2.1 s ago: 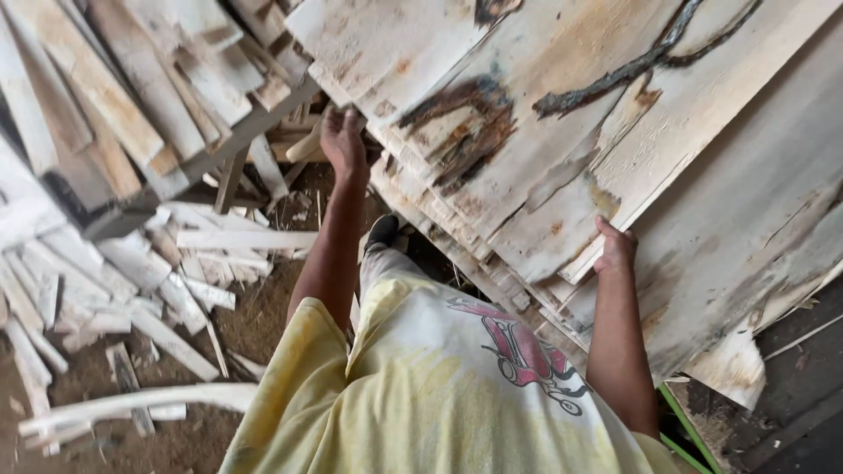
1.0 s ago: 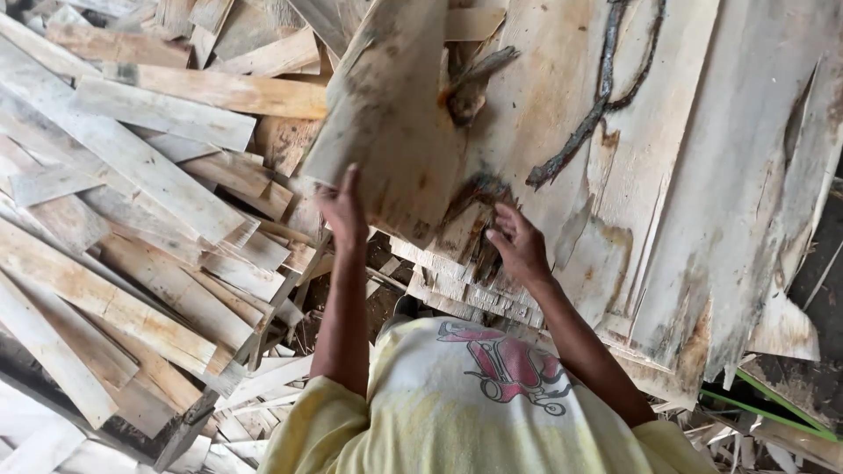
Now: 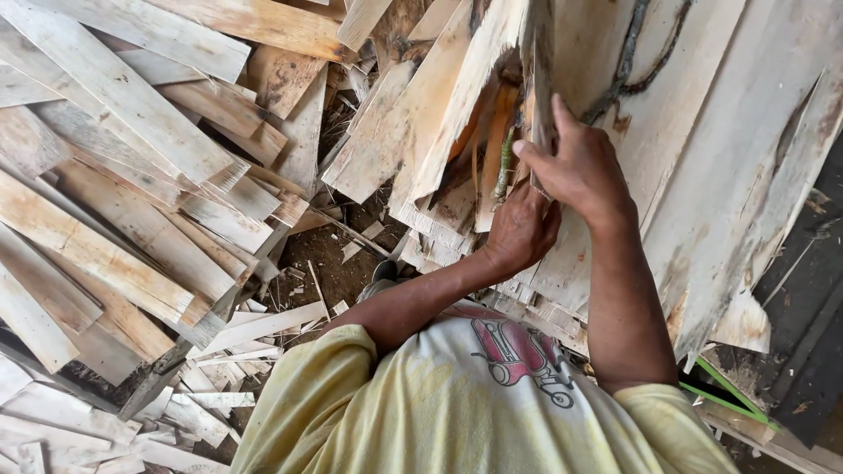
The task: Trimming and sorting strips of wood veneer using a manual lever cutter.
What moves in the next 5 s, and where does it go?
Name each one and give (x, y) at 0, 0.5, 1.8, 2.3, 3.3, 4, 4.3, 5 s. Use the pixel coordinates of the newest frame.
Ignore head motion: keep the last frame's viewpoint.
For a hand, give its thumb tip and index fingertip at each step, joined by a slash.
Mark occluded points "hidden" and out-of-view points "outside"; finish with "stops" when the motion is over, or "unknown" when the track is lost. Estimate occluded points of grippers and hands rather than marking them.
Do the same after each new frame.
large wood veneer sheet with holes and dark bark patches: (553, 86) (547, 77) (626, 196) (671, 211) (611, 188) (644, 174) (615, 174) (657, 210)
left hand: (554, 211)/(548, 189) (438, 227)/(429, 192) (533, 314)/(552, 238) (542, 333)/(538, 244) (440, 242)/(441, 240) (629, 275)/(596, 272) (504, 215)/(485, 182) (502, 180)/(503, 159)
right hand: (510, 140)/(562, 97) (523, 159)/(529, 134) (642, 342)/(634, 332) (700, 338)/(683, 340) (697, 336)/(695, 321) (532, 294)/(546, 285) (537, 291)/(546, 286) (686, 304)/(691, 323)

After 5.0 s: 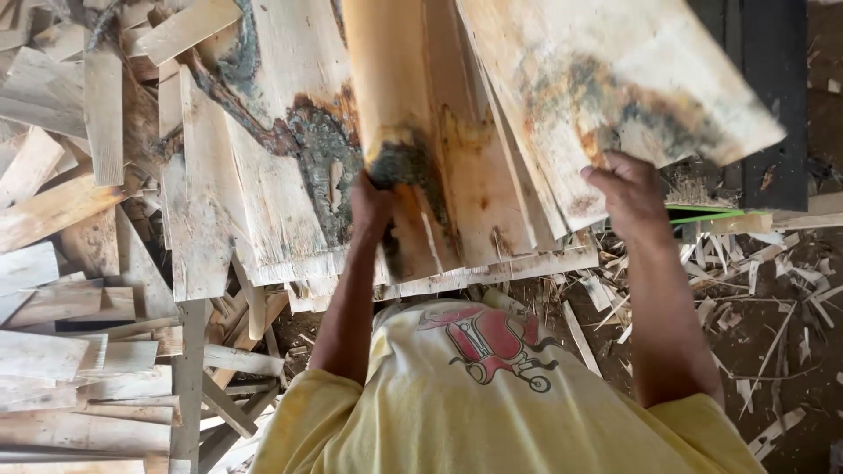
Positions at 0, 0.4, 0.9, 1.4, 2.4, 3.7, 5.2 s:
large wood veneer sheet with holes and dark bark patches: (507, 112) (497, 129) (443, 145) (484, 139) (473, 113) (482, 134) (486, 113)
left hand: (390, 188)/(377, 173) (238, 101)/(230, 93) (372, 236)/(352, 216) (535, 230)/(500, 193) (511, 204)/(472, 175) (491, 157)/(480, 146) (486, 123)/(435, 111)
right hand: (586, 167)/(603, 179) (744, 139)/(746, 124) (582, 239)/(579, 234) (595, 245)/(600, 244) (631, 194)/(624, 194) (600, 198)/(611, 173) (541, 131)/(552, 122)

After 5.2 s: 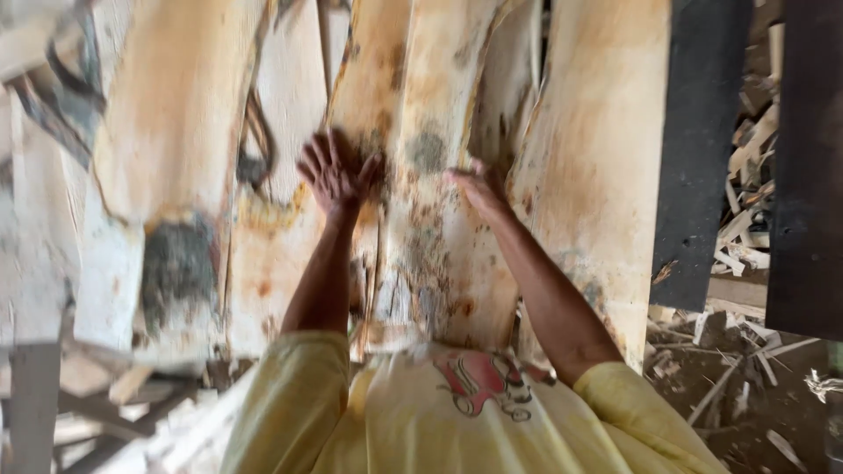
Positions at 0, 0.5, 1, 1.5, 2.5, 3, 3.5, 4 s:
large wood veneer sheet with holes and dark bark patches: (389, 138) (392, 170) (399, 163) (401, 154) (405, 114) (409, 122) (410, 158) (412, 163)
left hand: (380, 152)/(328, 125) (379, 155)/(329, 127) (402, 140)/(357, 113) (396, 135)/(367, 110) (407, 131)/(371, 100) (402, 126)/(365, 95) (404, 133)/(376, 105) (410, 138)/(383, 108)
right hand: (446, 171)/(468, 160) (438, 181)/(455, 183) (429, 155)/(431, 157) (425, 159)/(424, 161) (590, 151)/(632, 138) (618, 165)/(646, 168) (649, 194)/(676, 212) (702, 195)/(713, 206)

